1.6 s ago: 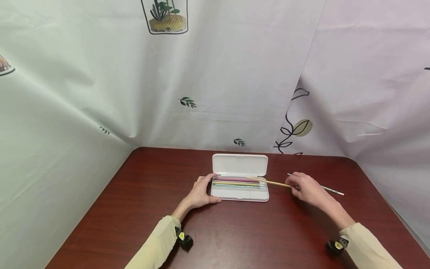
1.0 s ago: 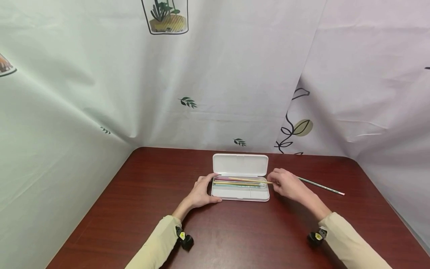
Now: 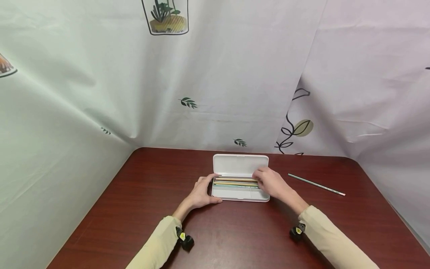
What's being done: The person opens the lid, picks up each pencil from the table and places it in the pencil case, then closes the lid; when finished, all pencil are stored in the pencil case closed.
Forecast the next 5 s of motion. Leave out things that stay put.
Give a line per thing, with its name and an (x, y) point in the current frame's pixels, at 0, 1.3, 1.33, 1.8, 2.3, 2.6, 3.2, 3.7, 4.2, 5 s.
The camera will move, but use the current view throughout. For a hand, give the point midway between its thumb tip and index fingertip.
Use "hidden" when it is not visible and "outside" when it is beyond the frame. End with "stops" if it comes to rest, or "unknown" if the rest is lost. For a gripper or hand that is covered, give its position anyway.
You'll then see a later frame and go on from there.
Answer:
mint green pencil: (316, 185) (316, 184) (316, 184) (316, 184) (316, 184) (315, 184) (314, 183) (307, 182) (298, 181) (281, 180)
right hand: (256, 183) (330, 192) (331, 192) (333, 192) (332, 192) (332, 192) (331, 193) (325, 191) (316, 189) (298, 187)

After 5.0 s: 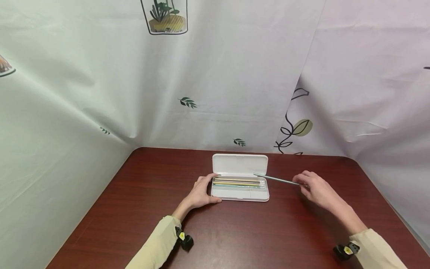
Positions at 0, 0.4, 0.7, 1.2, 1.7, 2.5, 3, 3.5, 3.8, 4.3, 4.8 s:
mint green pencil: (280, 180) (267, 180) (259, 180) (247, 180) (240, 181) stops
right hand: (297, 187) (285, 186) (276, 185) (266, 185) (260, 185) (254, 185) (257, 180) (269, 159) (265, 154) (262, 154) (261, 158)

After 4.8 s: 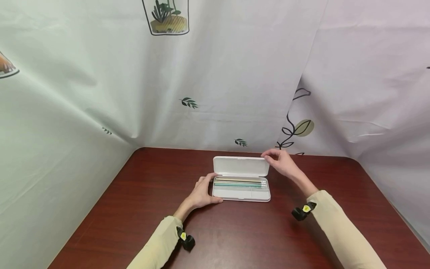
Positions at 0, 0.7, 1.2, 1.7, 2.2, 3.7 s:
left hand: (217, 189) (215, 190) (215, 189) (210, 179) (213, 171) unknown
right hand: (262, 158) (263, 167) (264, 171) (264, 174) (264, 177) unknown

